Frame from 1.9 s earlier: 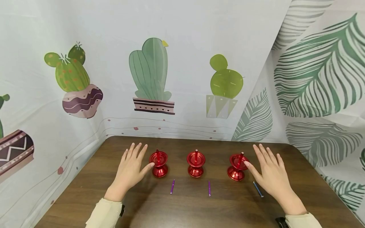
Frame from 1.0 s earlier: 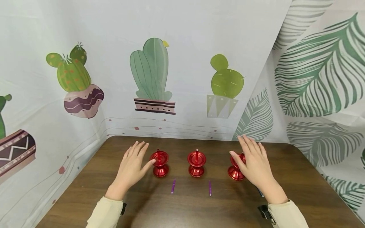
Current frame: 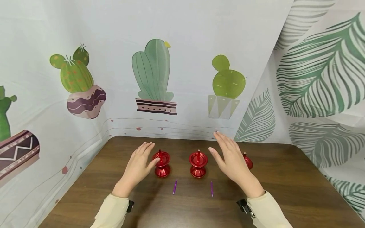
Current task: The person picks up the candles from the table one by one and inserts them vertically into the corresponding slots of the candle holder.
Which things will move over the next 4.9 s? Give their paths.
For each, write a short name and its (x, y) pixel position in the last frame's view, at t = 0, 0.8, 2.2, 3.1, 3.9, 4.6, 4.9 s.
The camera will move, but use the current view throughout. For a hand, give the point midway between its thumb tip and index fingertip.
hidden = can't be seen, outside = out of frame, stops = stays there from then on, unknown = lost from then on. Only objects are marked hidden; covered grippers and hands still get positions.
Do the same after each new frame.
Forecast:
purple candle: (175, 187) (175, 187) (175, 187) hidden (172, 180) (170, 159) (166, 151)
left hand: (157, 153) (161, 156) (161, 159) stops
right hand: (212, 143) (184, 150) (175, 176) (176, 185) (176, 180) (171, 159) (166, 151)

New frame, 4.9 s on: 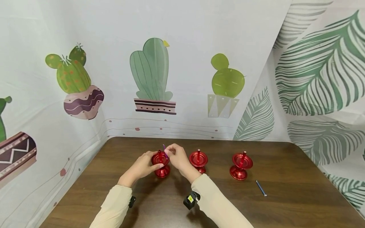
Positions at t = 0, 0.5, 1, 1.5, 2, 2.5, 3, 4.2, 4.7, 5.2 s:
purple candle: (166, 151) (160, 144) (159, 145) stops
left hand: (161, 160) (160, 160) (161, 160) (160, 159) (161, 160) (160, 159) (157, 148) (190, 151) (198, 157) (199, 158)
right hand: (166, 151) (161, 143) (160, 148) (158, 149) (158, 150) (165, 148) (178, 144) (209, 150) (211, 161) (212, 173)

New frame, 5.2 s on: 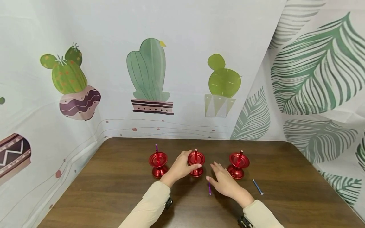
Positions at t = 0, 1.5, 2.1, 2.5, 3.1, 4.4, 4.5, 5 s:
purple candle: (210, 188) (210, 181) (210, 161) (207, 151) (199, 144) stops
right hand: (210, 172) (213, 183) (212, 162) (208, 153) (200, 143) (196, 146) (197, 146) (201, 147)

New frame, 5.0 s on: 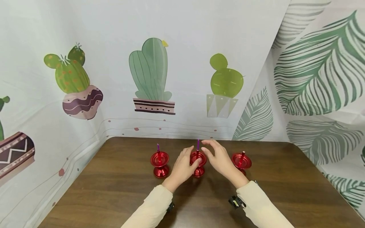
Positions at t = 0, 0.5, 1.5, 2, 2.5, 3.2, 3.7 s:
blue candle: (256, 182) (256, 182) (256, 182) (256, 182) (256, 182) (256, 186) (258, 172)
left hand: (198, 153) (203, 154) (235, 158) (240, 161) stops
right hand: (203, 147) (220, 146) (256, 159) (257, 173) (257, 185) (260, 189) (263, 175)

